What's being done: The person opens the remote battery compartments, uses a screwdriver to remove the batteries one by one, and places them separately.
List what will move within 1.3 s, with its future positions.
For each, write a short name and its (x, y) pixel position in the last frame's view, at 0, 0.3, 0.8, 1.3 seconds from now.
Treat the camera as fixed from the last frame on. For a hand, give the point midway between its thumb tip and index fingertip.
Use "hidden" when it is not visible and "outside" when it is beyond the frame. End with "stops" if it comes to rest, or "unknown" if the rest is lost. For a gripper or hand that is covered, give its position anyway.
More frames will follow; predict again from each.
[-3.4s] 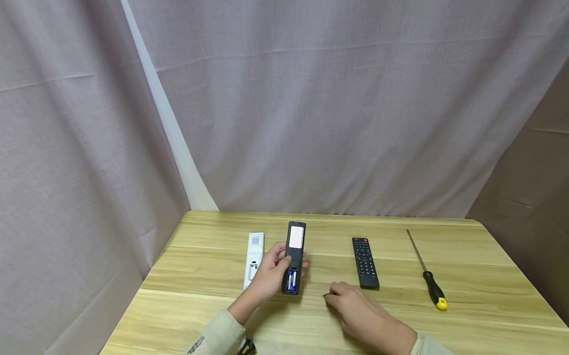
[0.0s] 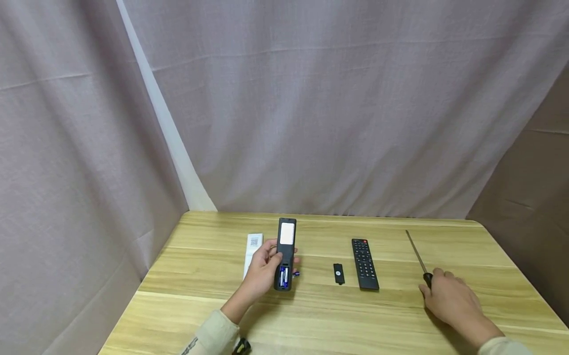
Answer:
screwdriver with black and yellow handle: (425, 271) (425, 273) (403, 263) hidden
right hand: (437, 282) (441, 284) (421, 274) unknown

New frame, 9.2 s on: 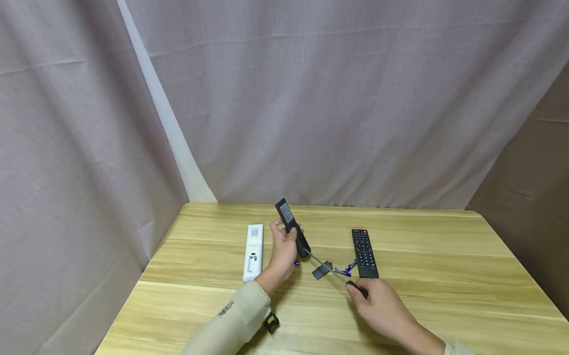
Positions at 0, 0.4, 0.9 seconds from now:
screwdriver with black and yellow handle: (346, 282) (362, 276) hidden
right hand: (358, 291) (369, 283) unknown

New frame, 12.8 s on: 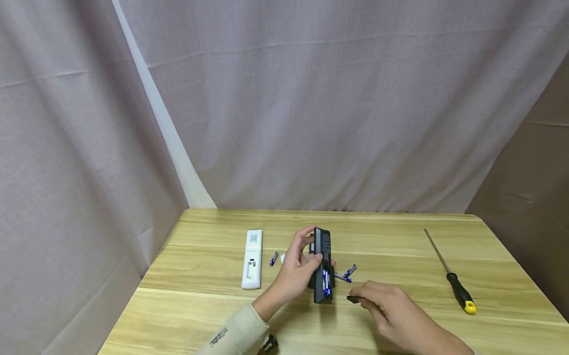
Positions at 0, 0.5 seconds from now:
plain black battery cover: (355, 299) (375, 298)
right hand: (363, 296) (386, 300)

